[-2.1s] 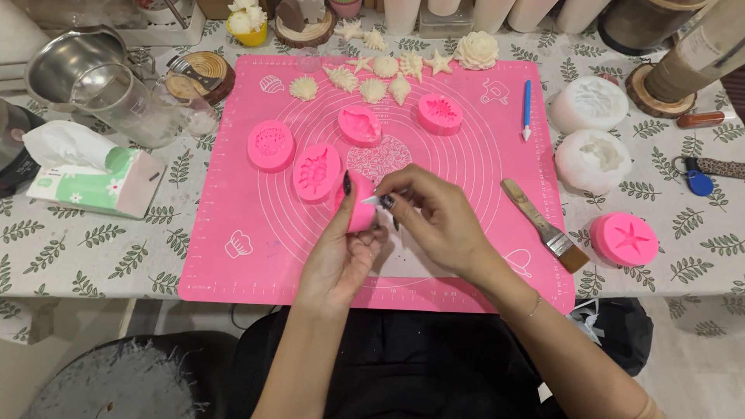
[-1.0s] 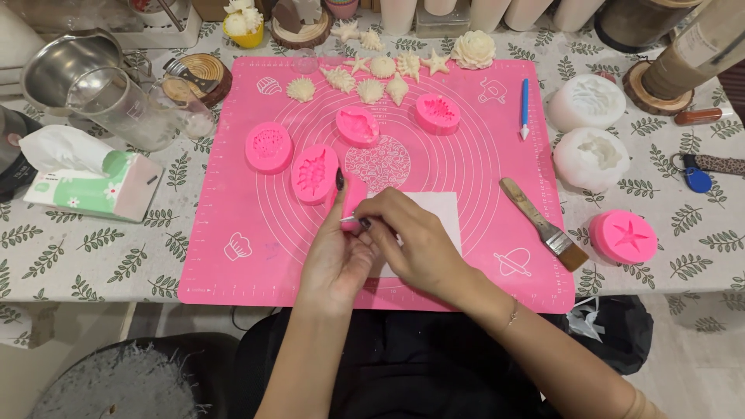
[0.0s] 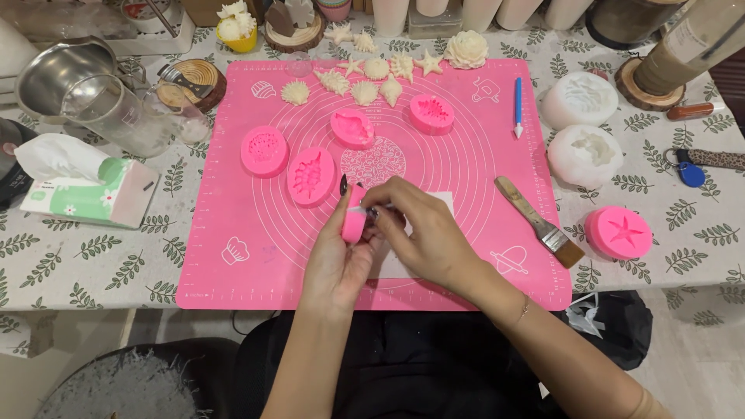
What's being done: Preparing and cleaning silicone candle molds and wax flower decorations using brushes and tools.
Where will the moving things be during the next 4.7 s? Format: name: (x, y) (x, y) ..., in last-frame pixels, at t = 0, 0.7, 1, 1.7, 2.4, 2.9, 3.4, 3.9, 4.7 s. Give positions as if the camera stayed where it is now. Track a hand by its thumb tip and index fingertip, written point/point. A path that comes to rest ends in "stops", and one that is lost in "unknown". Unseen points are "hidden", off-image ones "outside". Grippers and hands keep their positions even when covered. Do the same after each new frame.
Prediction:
round pink silicone flower mold: (354, 214) (360, 224) (357, 216) (355, 221) (360, 217) (355, 214) (363, 221) (386, 209) (373, 232)
small white scraping tool: (360, 209) (363, 202) (361, 202) (356, 224) (399, 186) (460, 213) (483, 197) stops
flat wooden-handled paintbrush: (539, 222) (539, 222) (539, 222) (539, 222) (539, 222) (531, 214) (523, 206) (425, 165) (408, 213)
left hand: (342, 195)/(362, 195) (344, 195)/(360, 198) (340, 195)/(358, 191) (343, 199)/(360, 192) (332, 194)/(359, 192) (314, 205)/(344, 190) (334, 207)/(369, 185) (348, 208)/(369, 194) (340, 201)/(377, 186)
right hand: (379, 215)/(370, 202) (385, 204)/(376, 194) (386, 206)/(374, 195) (374, 223)/(364, 215) (415, 193)/(400, 178) (468, 207)/(465, 206) (517, 223)/(531, 210) (420, 184)/(416, 185) (392, 221)/(388, 217)

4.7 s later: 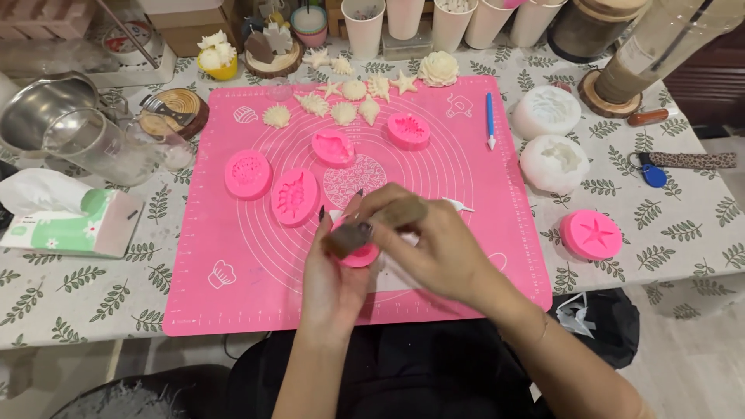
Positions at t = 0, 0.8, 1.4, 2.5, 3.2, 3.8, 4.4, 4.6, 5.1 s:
round pink silicone flower mold: (357, 246) (351, 242) (342, 239) (352, 244) (347, 236) (358, 246) (347, 241) (344, 230) (359, 242)
flat wooden-handled paintbrush: (375, 225) (383, 229) (397, 212) (386, 204) (381, 220) (429, 201) (447, 172) (422, 184) (422, 189)
left hand: (323, 217)/(359, 201) (320, 213)/(357, 195) (307, 215)/(347, 197) (323, 217)/(356, 203) (319, 218)/(347, 196) (378, 255)/(366, 218) (328, 231)/(329, 202) (325, 226)/(340, 216) (329, 221)/(350, 198)
right hand: (371, 233)/(367, 230) (377, 231)/(353, 215) (400, 214)/(379, 213) (380, 216)/(363, 208) (375, 236)/(368, 229) (439, 169)/(420, 186) (433, 162)/(413, 170) (419, 169)/(399, 181) (399, 208)/(386, 193)

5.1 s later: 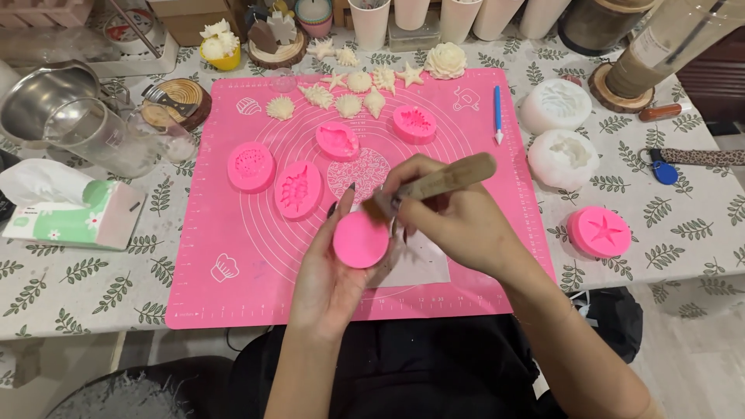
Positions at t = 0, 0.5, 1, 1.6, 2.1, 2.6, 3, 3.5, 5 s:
round pink silicone flower mold: (361, 239) (346, 237) (336, 232) (332, 224) (321, 226) (327, 229) (344, 229) (349, 236) (347, 223)
flat wooden-handled paintbrush: (426, 186) (388, 222) (421, 189) (390, 202) (381, 204) (391, 202) (372, 202) (367, 214) (430, 227)
left hand: (331, 217)/(352, 194) (315, 214)/(334, 192) (304, 215)/(319, 189) (302, 212)/(310, 182) (290, 216)/(299, 189) (284, 217)/(311, 194) (308, 217)/(325, 194) (314, 218)/(332, 195) (312, 205)/(331, 183)
right hand: (403, 205)/(389, 190) (373, 241)/(354, 226) (402, 206)/(393, 203) (373, 215)/(360, 201) (367, 223)/(355, 210) (379, 208)/(373, 205) (371, 215)/(355, 201) (378, 215)/(360, 195) (398, 238)/(413, 236)

